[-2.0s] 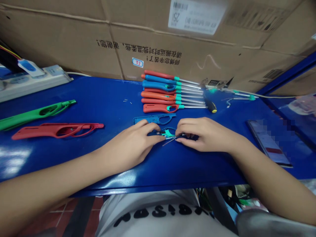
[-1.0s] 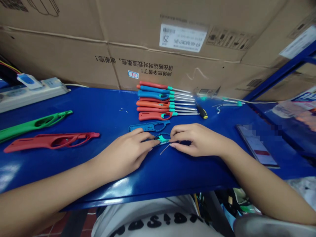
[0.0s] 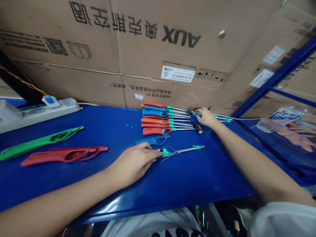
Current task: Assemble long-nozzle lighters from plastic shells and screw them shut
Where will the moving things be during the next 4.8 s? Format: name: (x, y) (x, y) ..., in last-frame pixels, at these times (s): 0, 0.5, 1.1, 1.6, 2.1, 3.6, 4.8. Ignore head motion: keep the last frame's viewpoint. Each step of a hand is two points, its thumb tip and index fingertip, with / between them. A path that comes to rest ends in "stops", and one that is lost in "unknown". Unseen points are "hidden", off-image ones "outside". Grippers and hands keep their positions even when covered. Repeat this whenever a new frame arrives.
clear gas tank: (197, 111) (197, 108) (157, 152) (153, 143) (153, 144) (152, 149) (153, 151)
left hand: (153, 157)/(163, 155) (160, 159)/(166, 146) (162, 157)/(167, 143) (158, 144)/(157, 150) (158, 144)/(157, 148) (159, 149)/(161, 150) (160, 151)/(163, 151)
right hand: (197, 115)/(194, 112) (191, 111)/(191, 110) (167, 152)/(160, 150) (167, 157)/(166, 150) (168, 160)/(165, 160) (164, 150)/(165, 150) (164, 149)/(165, 151)

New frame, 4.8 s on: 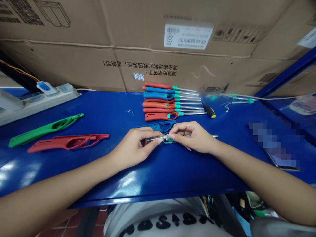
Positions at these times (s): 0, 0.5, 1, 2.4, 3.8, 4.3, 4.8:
left hand: (163, 139)/(167, 139) (164, 140)/(168, 139) (165, 140)/(170, 137) (164, 139)/(167, 135) (154, 142)/(155, 143) (153, 141)/(153, 142) (154, 142)/(156, 142)
right hand: (167, 137)/(169, 139) (167, 139)/(170, 139) (167, 136)/(172, 137) (167, 134)/(171, 138) (168, 141)/(160, 140) (171, 145)/(158, 143) (173, 140)/(164, 140)

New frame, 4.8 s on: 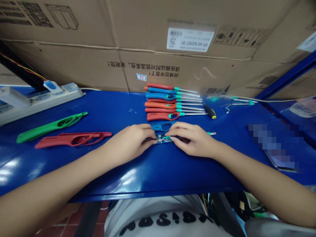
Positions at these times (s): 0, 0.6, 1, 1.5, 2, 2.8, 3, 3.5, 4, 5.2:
blue lighter shell cover: (159, 126) (159, 126) (159, 126) (159, 126) (159, 126) (159, 127) (159, 127) (158, 124) (162, 128) (161, 138)
left hand: (156, 141)/(157, 141) (153, 141)/(157, 141) (152, 142)/(156, 141) (152, 142)/(154, 142) (149, 142)/(152, 143) (142, 132)/(151, 127) (142, 135)/(151, 129) (145, 130)/(152, 128) (156, 127)/(158, 129) (156, 144)/(160, 136)
right hand: (174, 139)/(165, 138) (175, 141)/(173, 140) (178, 140)/(175, 141) (181, 140)/(177, 142) (182, 139)/(176, 142) (179, 134)/(172, 132) (177, 141)/(171, 139) (178, 140)/(170, 138) (177, 133)/(171, 119) (170, 144)/(167, 133)

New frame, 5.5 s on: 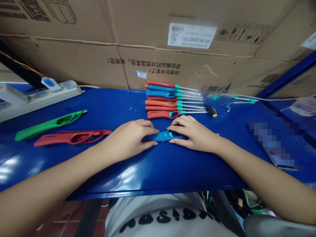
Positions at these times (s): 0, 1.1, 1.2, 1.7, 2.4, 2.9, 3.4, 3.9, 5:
blue lighter body with metal nozzle: (164, 140) (164, 135) (164, 134) (165, 129) (168, 135) (166, 138) (167, 132) (164, 128) (164, 129)
blue lighter shell cover: (161, 136) (162, 132) (162, 132) (163, 126) (165, 133) (163, 137) (165, 131) (162, 128) (161, 128)
left hand: (155, 143)/(160, 135) (158, 138)/(158, 132) (159, 137)/(158, 132) (160, 132)/(158, 127) (161, 141)/(164, 130) (163, 145)/(160, 141) (161, 139)/(160, 133) (158, 133)/(156, 129) (160, 135)/(161, 125)
right hand: (172, 143)/(167, 132) (172, 137)/(168, 130) (173, 135)/(170, 131) (176, 129)/(176, 125) (178, 128)/(183, 135) (176, 139)/(171, 137) (180, 131)/(174, 129) (180, 130)/(178, 118) (178, 129)/(176, 125)

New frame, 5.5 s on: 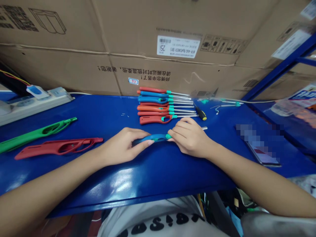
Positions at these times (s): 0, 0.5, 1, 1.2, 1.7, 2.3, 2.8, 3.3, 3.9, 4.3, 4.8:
blue lighter body with metal nozzle: (156, 138) (156, 140) (163, 138) (164, 138) (166, 138) (166, 138) (167, 141) (164, 146) (165, 145) (174, 146) (175, 145)
blue lighter shell cover: (154, 137) (154, 140) (159, 138) (160, 137) (162, 137) (161, 137) (163, 140) (161, 145) (162, 145) (171, 146) (172, 145)
black and yellow screwdriver: (201, 114) (201, 114) (201, 114) (201, 114) (201, 114) (201, 113) (214, 98) (142, 113) (144, 109) (189, 105) (193, 111)
small metal screw: hidden hidden hidden hidden hidden hidden hidden (120, 117) (121, 113) (153, 125) (153, 141)
left hand: (154, 142)/(153, 145) (152, 146)/(153, 141) (153, 145)/(154, 135) (150, 145)/(152, 134) (151, 144)/(155, 134) (151, 144)/(156, 134) (150, 147)/(158, 137) (154, 154)/(160, 146) (155, 154)/(160, 145) (159, 158)/(167, 145) (160, 145)/(161, 144)
right hand: (169, 137)/(167, 136) (168, 139)/(169, 140) (178, 138)/(183, 138) (180, 138)/(186, 137) (199, 111)/(192, 105) (202, 118)/(197, 111) (204, 97)/(201, 94) (142, 114)/(138, 112) (147, 110)/(144, 108) (198, 92)/(193, 100) (195, 98)/(189, 109)

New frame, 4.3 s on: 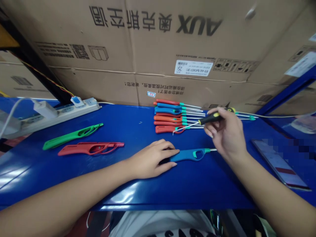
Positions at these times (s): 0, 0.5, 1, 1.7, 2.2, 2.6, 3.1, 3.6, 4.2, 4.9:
blue lighter body with metal nozzle: (191, 155) (193, 153) (193, 153) (189, 155) (189, 154) (191, 154) (188, 154) (186, 154) (183, 155) (182, 155)
black and yellow screwdriver: (211, 118) (223, 123) (214, 127) hidden hidden hidden (205, 130) (199, 131) (197, 132) (195, 132)
small metal screw: (173, 134) (174, 148) (173, 150) (175, 156) (179, 153) (176, 150) (179, 151) (178, 154) (178, 154) hidden
left hand: (176, 165)/(183, 154) (179, 153)/(180, 151) (177, 153)/(180, 154) (179, 161)/(180, 162) (178, 161)/(180, 148) (176, 154)/(176, 154) (175, 162)/(179, 150) (175, 162)/(177, 153) stops
right hand: (216, 107)/(211, 114) (213, 112)/(208, 121) (209, 114)/(204, 123) (182, 136)/(176, 109) (186, 136)/(193, 107) (189, 130)/(197, 102) (183, 136)/(187, 109) (180, 139)/(182, 114) (182, 140)/(179, 113) (179, 143)/(179, 116)

